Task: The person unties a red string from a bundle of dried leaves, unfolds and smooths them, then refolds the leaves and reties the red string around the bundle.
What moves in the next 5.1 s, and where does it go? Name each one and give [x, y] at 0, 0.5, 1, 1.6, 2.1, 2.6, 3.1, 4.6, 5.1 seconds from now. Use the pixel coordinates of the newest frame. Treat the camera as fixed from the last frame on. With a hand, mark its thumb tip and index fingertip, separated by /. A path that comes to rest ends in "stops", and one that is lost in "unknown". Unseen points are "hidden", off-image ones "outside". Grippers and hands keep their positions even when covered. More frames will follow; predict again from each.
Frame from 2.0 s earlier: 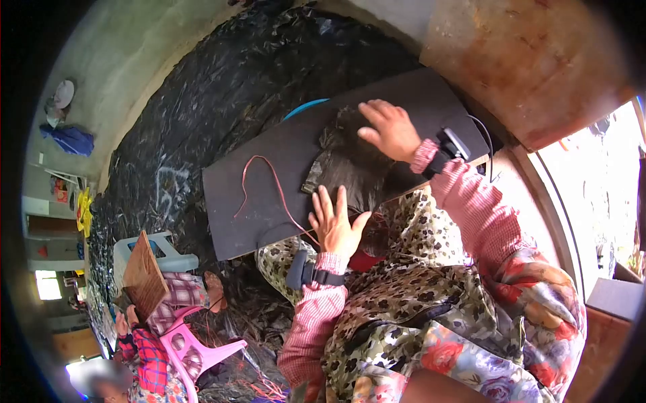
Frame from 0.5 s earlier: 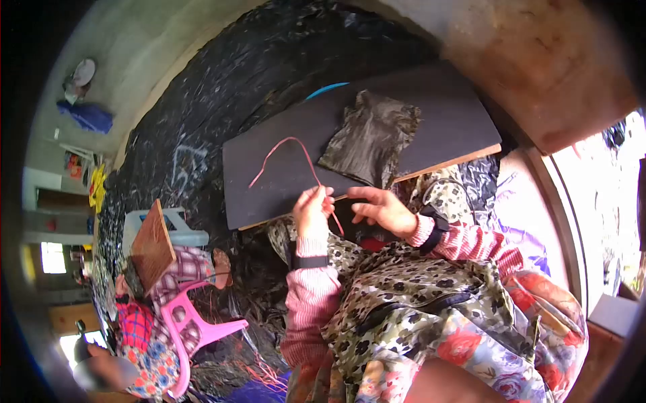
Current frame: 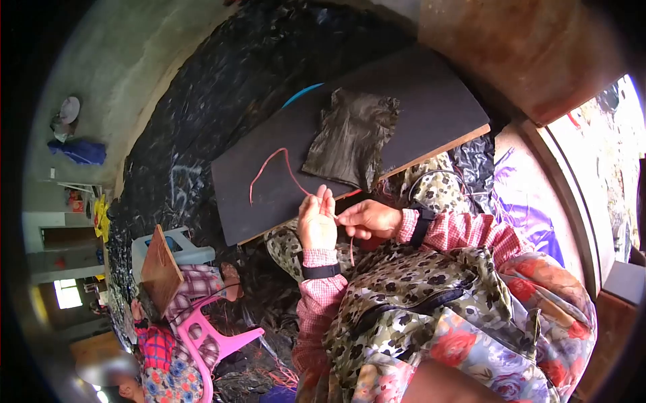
bundle of dark dried leaves: [350, 138] [350, 138] [349, 140] [357, 123] [363, 111] [356, 142] [355, 148] [354, 143] [358, 149]
red string: [294, 179] [287, 190] [292, 166] [291, 151] [320, 183] [306, 147] [307, 153] stops
left hand: [310, 197]/[312, 192] [269, 178]/[245, 172] [344, 189]/[340, 178] [329, 154]/[328, 149] [327, 119]/[328, 115] [339, 182]/[341, 173] [367, 187]/[367, 171] [384, 144]/[388, 139] [375, 169]/[366, 145]
right hand: [340, 217]/[335, 224] [344, 210]/[342, 216] [352, 204]/[348, 209] [349, 199]/[344, 205] [335, 187]/[331, 194] [405, 151]/[400, 155] [410, 136]/[401, 139] [390, 122]/[380, 121] [393, 132]/[389, 136]

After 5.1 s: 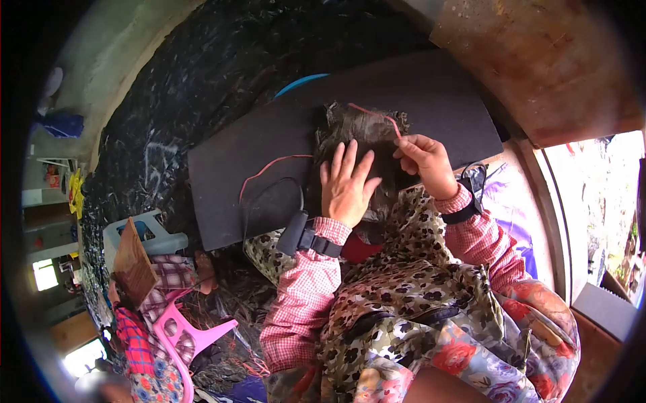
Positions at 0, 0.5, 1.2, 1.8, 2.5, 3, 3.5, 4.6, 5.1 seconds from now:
bundle of dark dried leaves: [358, 156] [356, 156] [344, 175] stops
red string: [301, 156] [301, 162] [310, 161] [313, 139] [308, 131] [311, 125] [331, 113] [316, 126] [336, 147]
left hand: [373, 180]/[368, 153] [383, 186]/[379, 156] [295, 168]/[293, 159] [296, 139]/[297, 136] [292, 133]/[288, 119] [300, 134]/[299, 128] [305, 130]/[292, 112] [310, 131]/[319, 134] [307, 142]/[302, 144]
right hand: [401, 143]/[395, 146] [400, 133]/[396, 129] [331, 148]/[334, 149] [327, 141]/[326, 145] [315, 142]/[314, 146] [322, 138]/[322, 140] [312, 135]/[319, 147] [326, 135]/[325, 129] [353, 141]/[350, 138]

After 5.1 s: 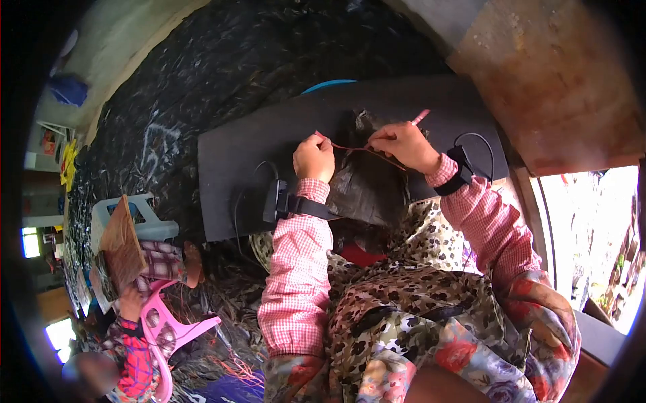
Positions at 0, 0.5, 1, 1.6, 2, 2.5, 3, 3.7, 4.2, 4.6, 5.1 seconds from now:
red string: [355, 149] [346, 148] [353, 138] [356, 138] [349, 154] [348, 149] [344, 144] [366, 151] [372, 150] stops
left hand: [326, 141]/[320, 142] [322, 146]/[320, 146] [347, 133]/[347, 131] [352, 157]/[356, 152] [348, 156]/[347, 157] [345, 148]/[348, 145] [327, 144]/[329, 143] [328, 162]/[325, 145] [356, 170]/[345, 142] [372, 143]/[366, 116] [343, 155]/[331, 128]
right hand: [374, 145]/[371, 143] [359, 133]/[360, 135] [350, 154]/[347, 154] [353, 145]/[351, 151] [354, 149]/[352, 149] [355, 143]/[357, 137] [361, 153]/[363, 147] [405, 184]/[399, 170] [390, 189]/[387, 170] [383, 151]/[387, 123] [396, 170]/[399, 140]

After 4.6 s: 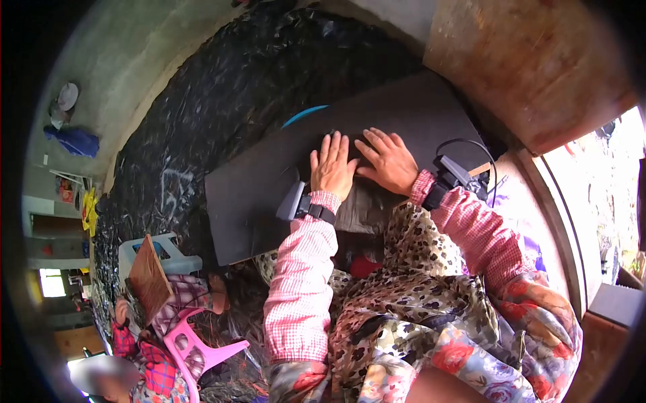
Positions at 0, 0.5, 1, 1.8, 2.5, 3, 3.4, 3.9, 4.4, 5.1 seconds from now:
bundle of dark dried leaves: [361, 181] [355, 183] [355, 183] [358, 181] [353, 183] [353, 187] [349, 187] [349, 190] [349, 190] [324, 191]
left hand: [354, 162]/[344, 137] [326, 179]/[311, 156] [319, 199]/[312, 181] [362, 189]/[357, 163] [306, 177]/[299, 164] [348, 195]/[337, 172] [325, 217]/[316, 202] [339, 231]/[345, 229] [314, 234]/[306, 224] [356, 222]/[351, 203]
right hand: [362, 168]/[361, 140] [377, 184]/[373, 155] [407, 187]/[401, 169] [387, 199]/[379, 183] [368, 165]/[364, 144] [341, 161]/[336, 139] [363, 206]/[348, 182] [399, 237]/[393, 240] [393, 191]/[391, 182] [355, 188]/[349, 168]

